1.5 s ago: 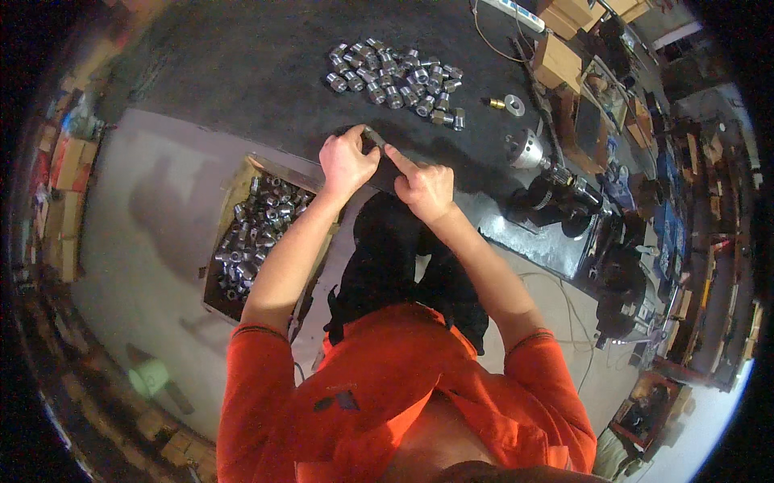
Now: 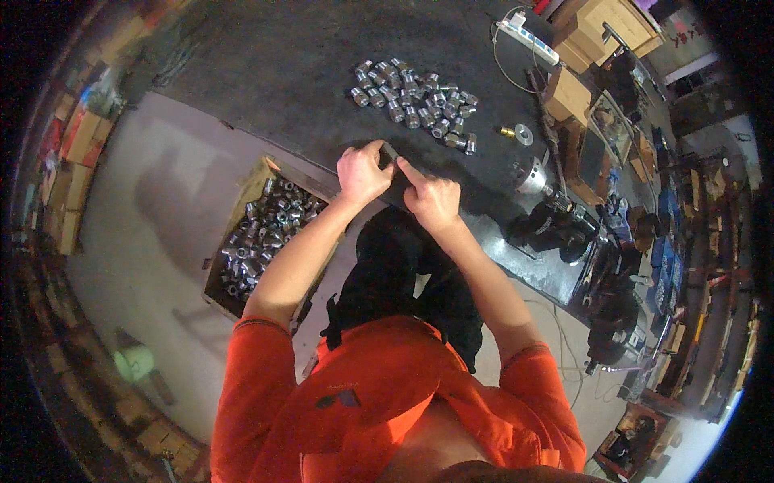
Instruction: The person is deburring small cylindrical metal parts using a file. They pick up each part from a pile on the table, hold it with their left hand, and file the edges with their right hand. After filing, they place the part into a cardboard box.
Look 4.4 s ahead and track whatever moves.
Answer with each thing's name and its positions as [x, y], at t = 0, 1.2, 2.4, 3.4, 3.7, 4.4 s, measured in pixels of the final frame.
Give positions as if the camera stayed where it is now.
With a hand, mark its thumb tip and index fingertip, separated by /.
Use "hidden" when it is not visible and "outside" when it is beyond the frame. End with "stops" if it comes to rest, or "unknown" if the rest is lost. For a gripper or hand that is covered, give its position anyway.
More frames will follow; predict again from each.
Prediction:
flat metal file: [398, 159] [438, 167] [442, 173] [435, 170] [439, 169] [404, 167]
small steel fitting: [386, 155] [335, 86] [351, 82] stops
left hand: [392, 163]/[382, 147] [337, 97]/[333, 91] [274, 187]/[273, 187] [394, 144]/[386, 142] [397, 164]/[388, 136] [394, 171]/[387, 147]
right hand: [412, 188]/[400, 158] [446, 201]/[443, 169] [449, 199]/[445, 169] [444, 199]/[440, 169] [447, 198]/[442, 168] [420, 198]/[409, 169]

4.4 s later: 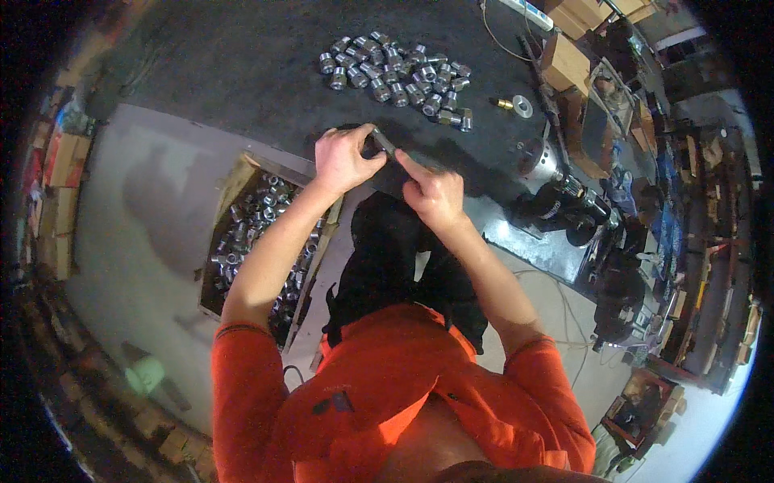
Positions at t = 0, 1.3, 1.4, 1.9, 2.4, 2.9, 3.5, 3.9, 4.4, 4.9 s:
flat metal file: [393, 150] [390, 148] [385, 145] [385, 142] [393, 152] [388, 146] [387, 145] [434, 158] [435, 161] [427, 160]
small steel fitting: [376, 141] [371, 137] [371, 141] [370, 136] [372, 138] [370, 138] [369, 138] [372, 135] [355, 128] [340, 58]
left hand: [382, 154]/[372, 129] [383, 152]/[373, 133] [383, 152]/[372, 131] [378, 146]/[365, 124] [381, 150]/[367, 127] [380, 149]/[369, 132] [380, 150]/[365, 129] [383, 147]/[366, 123] [358, 141]/[347, 112] [351, 70]/[335, 53]
right hand: [413, 181]/[399, 151] [410, 178]/[394, 146] [403, 177]/[391, 145] [405, 175]/[392, 145] [412, 186]/[398, 154] [403, 178]/[393, 148] [405, 178]/[392, 147] [446, 189]/[441, 157] [446, 190]/[441, 159] [441, 190]/[433, 162]

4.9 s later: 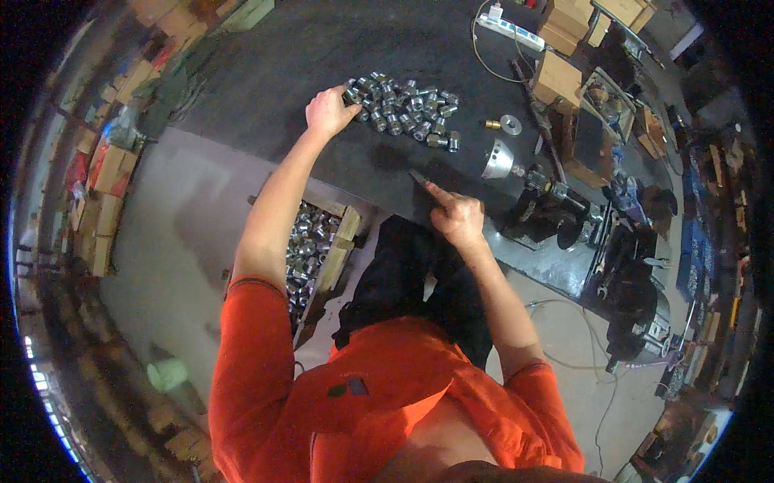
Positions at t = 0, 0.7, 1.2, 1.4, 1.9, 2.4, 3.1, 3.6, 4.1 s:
flat metal file: [424, 182] [461, 208] [463, 198] [447, 191] stops
left hand: [359, 108]/[346, 94] [400, 205]/[400, 188] [414, 265]/[410, 260] [357, 230]/[357, 229] [310, 220]/[296, 216] [296, 219]/[293, 212] [378, 166]/[382, 156] [387, 145]/[381, 155] [400, 140]/[390, 140]
right hand: [439, 210]/[430, 184] [470, 237]/[466, 207] [475, 228]/[469, 195] [462, 218]/[452, 190] [457, 220]/[452, 188] [453, 222]/[451, 188] stops

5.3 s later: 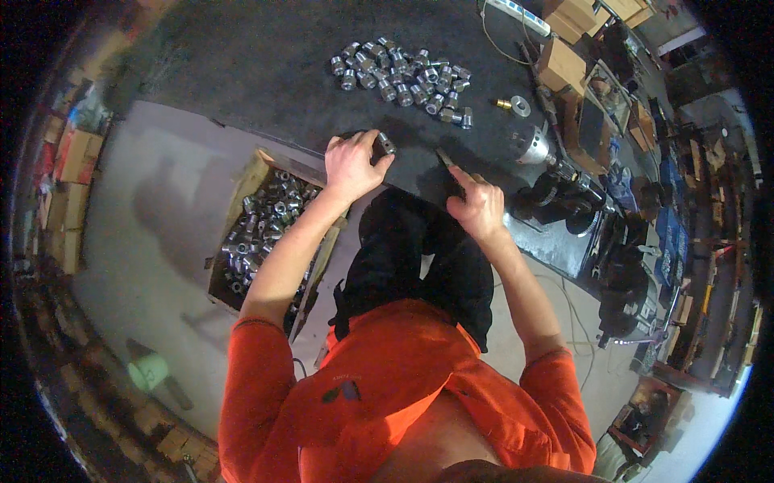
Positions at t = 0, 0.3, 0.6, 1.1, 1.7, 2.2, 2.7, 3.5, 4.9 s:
flat metal file: [450, 167] [448, 165] [434, 160] [392, 153] [392, 151] [394, 158] [394, 153] [388, 144] [453, 157]
right hand: [459, 198]/[455, 164] [458, 195]/[452, 162] [444, 188]/[435, 156] [412, 190]/[396, 155] [413, 186]/[398, 151] [413, 192]/[400, 159] [410, 187]/[397, 153] [403, 176]/[393, 144] [463, 191]/[457, 158]

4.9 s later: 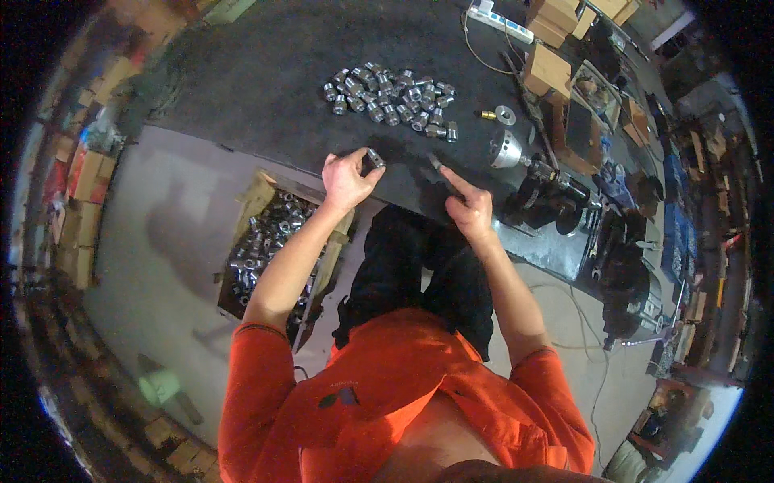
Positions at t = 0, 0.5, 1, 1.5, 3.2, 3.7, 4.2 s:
flat metal file: [441, 170] [450, 168] [454, 166] [456, 168] [458, 167] [453, 168] [448, 168]
small steel fitting: [374, 161] [408, 165] [403, 150] [317, 125] [323, 76] stops
small steel fitting: hidden hidden hidden hidden hidden [325, 181] [374, 165]
left hand: [382, 171]/[368, 152] [410, 182]/[410, 167] [406, 167]/[406, 147] [323, 137]/[316, 119] [265, 227]/[260, 222] [326, 184]/[323, 172] [376, 168]/[374, 158]
right hand: [453, 202]/[446, 171] [459, 198]/[454, 169] [464, 199]/[459, 171] [466, 198]/[461, 167] [466, 195]/[461, 163] [460, 196]/[455, 167] [457, 197]/[453, 168]

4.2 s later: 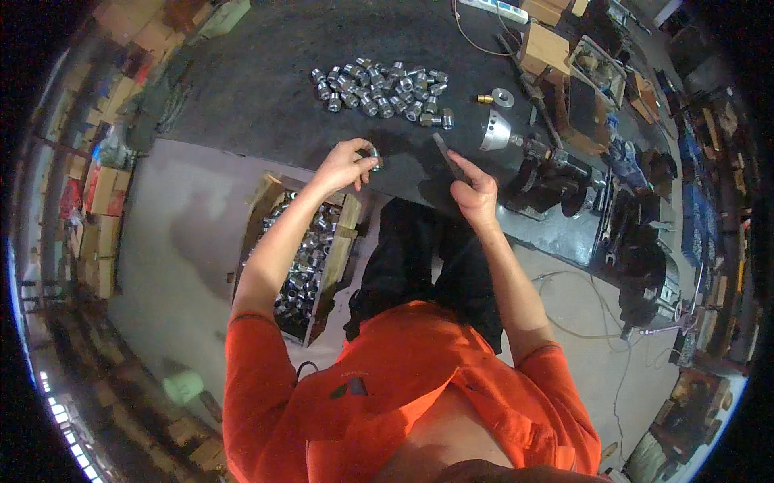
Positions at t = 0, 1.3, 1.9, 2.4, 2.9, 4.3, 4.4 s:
flat metal file: [447, 156] [445, 156] [431, 160] [381, 169] [378, 170] [376, 174] [373, 168]
left hand: [376, 161]/[374, 152] [363, 177]/[357, 150] [375, 172]/[361, 149] [374, 174]/[360, 153] stops
right hand: [459, 185]/[452, 155] [456, 184]/[451, 154] [444, 190]/[430, 154] [404, 199]/[385, 167] [401, 205]/[381, 168] [395, 211]/[380, 174] [390, 204]/[375, 166]

